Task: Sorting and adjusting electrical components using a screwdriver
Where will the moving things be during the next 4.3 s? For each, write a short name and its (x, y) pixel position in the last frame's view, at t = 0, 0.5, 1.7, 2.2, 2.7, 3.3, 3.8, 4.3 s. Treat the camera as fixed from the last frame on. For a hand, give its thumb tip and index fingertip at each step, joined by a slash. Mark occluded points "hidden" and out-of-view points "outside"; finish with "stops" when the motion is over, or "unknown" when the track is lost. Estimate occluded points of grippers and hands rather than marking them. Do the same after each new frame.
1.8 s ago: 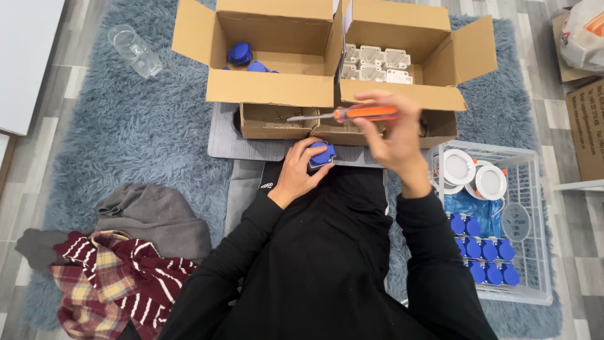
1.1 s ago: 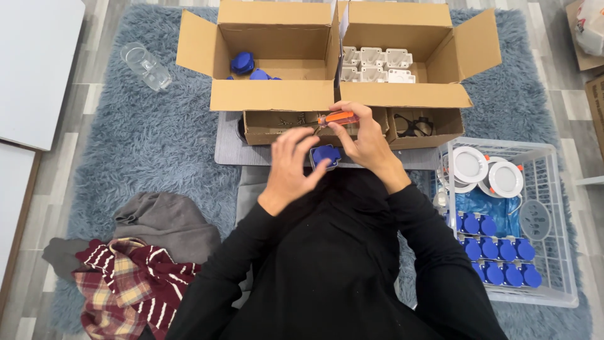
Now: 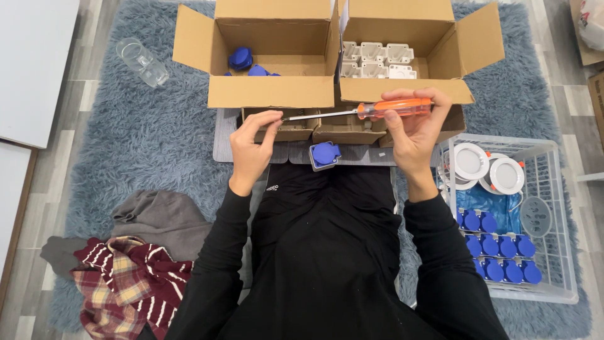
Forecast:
orange-handled screwdriver: (368, 110) (375, 111) (387, 112) (381, 101) (370, 99) (358, 105) (354, 101) (350, 109)
small metal screw: (284, 119) (283, 122) (305, 141) (327, 142) (326, 141) hidden hidden hidden
left hand: (278, 120)/(282, 117) (278, 125)/(278, 121) (301, 148)/(299, 145) (331, 170)/(322, 143) stops
right hand: (389, 108)/(419, 92) (401, 108)/(432, 95) (400, 111)/(441, 72) (390, 95)/(418, 55) (375, 95)/(399, 56) (361, 105)/(374, 65) (343, 113)/(353, 66) (357, 120)/(346, 73)

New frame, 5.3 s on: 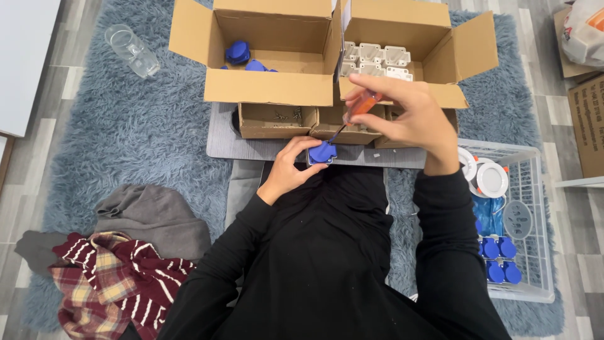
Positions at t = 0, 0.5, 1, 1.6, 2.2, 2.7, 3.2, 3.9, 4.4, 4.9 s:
right hand: (353, 118)/(349, 75) (368, 119)/(351, 63) (339, 106)/(350, 73) (349, 116)/(338, 69) (355, 122)/(334, 71) (331, 112)/(335, 74) (355, 120)/(339, 79) (357, 118)/(337, 72) (338, 117)/(338, 77) (370, 98)/(400, 63)

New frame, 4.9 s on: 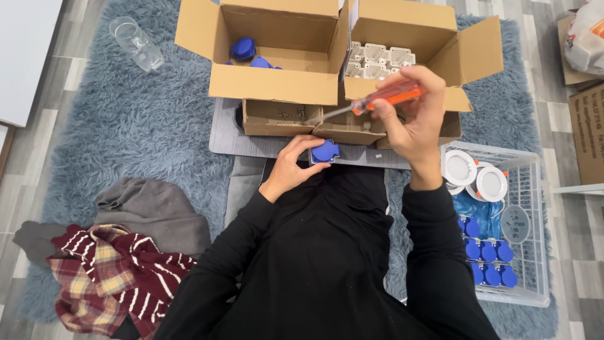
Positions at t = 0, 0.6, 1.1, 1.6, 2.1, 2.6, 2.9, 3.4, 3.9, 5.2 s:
orange-handled screwdriver: (370, 104) (332, 111) (362, 112) (371, 110) (376, 110) (373, 116) (373, 120) (364, 126) (332, 150) (317, 121)
left hand: (328, 165)/(323, 141) (325, 163)/(322, 140) (291, 120)/(284, 106) (276, 114)/(281, 112) (278, 120)/(276, 115) (276, 121)/(273, 116) (275, 122)/(270, 119) (307, 140)/(296, 120) (333, 161)/(341, 134) (324, 128)/(314, 93)
right hand: (376, 99)/(407, 65) (329, 111)/(344, 96) (377, 110)/(401, 97) (393, 105)/(417, 93) (401, 104)/(425, 92) (395, 117)/(425, 104) (390, 124)/(422, 108) (371, 124)/(399, 102) (315, 158)/(334, 127) (310, 160)/(323, 140)

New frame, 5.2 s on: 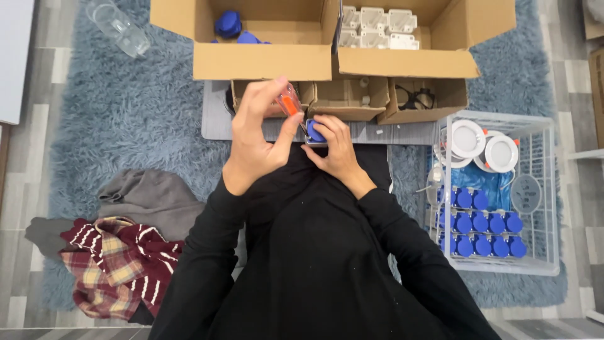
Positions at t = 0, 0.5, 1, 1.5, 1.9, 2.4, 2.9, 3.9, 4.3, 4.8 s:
orange-handled screwdriver: (292, 107) (295, 118) (300, 121) (301, 128) (304, 127) (303, 128) (303, 128) (301, 128) (305, 129) (303, 125)
left hand: (303, 113)/(285, 76) (315, 125)/(300, 94) (317, 129)/(312, 97) (320, 136)/(312, 103) (309, 133)/(317, 104) (316, 136)/(317, 104) (318, 136)/(316, 101) (317, 136)/(314, 102) (319, 138)/(319, 103) (316, 131)/(316, 103)

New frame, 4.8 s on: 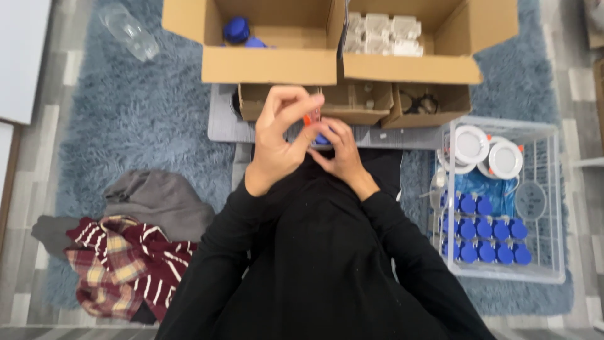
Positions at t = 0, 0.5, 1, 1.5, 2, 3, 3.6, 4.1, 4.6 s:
orange-handled screwdriver: (311, 118) (318, 109) (315, 115) (312, 115) (336, 183) (332, 184) (335, 187) (258, 146) (259, 98)
left hand: (323, 124)/(324, 96) (326, 116)/(325, 90) (319, 119)/(333, 93) (326, 127)/(306, 72) (346, 184)/(352, 170) (336, 175)/(347, 172) (340, 192)/(350, 177) (276, 162)/(278, 123) (275, 106)/(255, 93)

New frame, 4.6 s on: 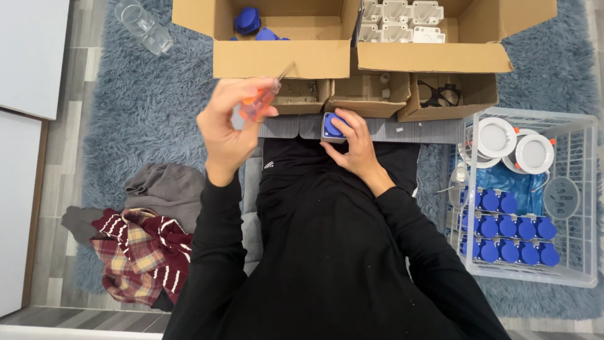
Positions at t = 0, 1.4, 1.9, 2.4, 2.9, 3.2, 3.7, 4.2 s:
orange-handled screwdriver: (263, 98) (260, 95) (252, 148) (263, 158) (259, 153) (260, 152) (259, 149) (263, 135)
left hand: (281, 105)/(258, 93) (270, 96)/(253, 83) (246, 168)/(213, 146) (258, 178)/(227, 153) (253, 171)/(223, 147) (257, 168)/(224, 144) (254, 166)/(222, 142) (256, 143)/(200, 106)
right hand: (320, 139)/(331, 118) (319, 141)/(330, 119) (335, 134)/(346, 108) (338, 137)/(336, 127) (350, 131)/(348, 125) (349, 131)/(349, 125) (350, 133)/(353, 128) (347, 137)/(354, 138)

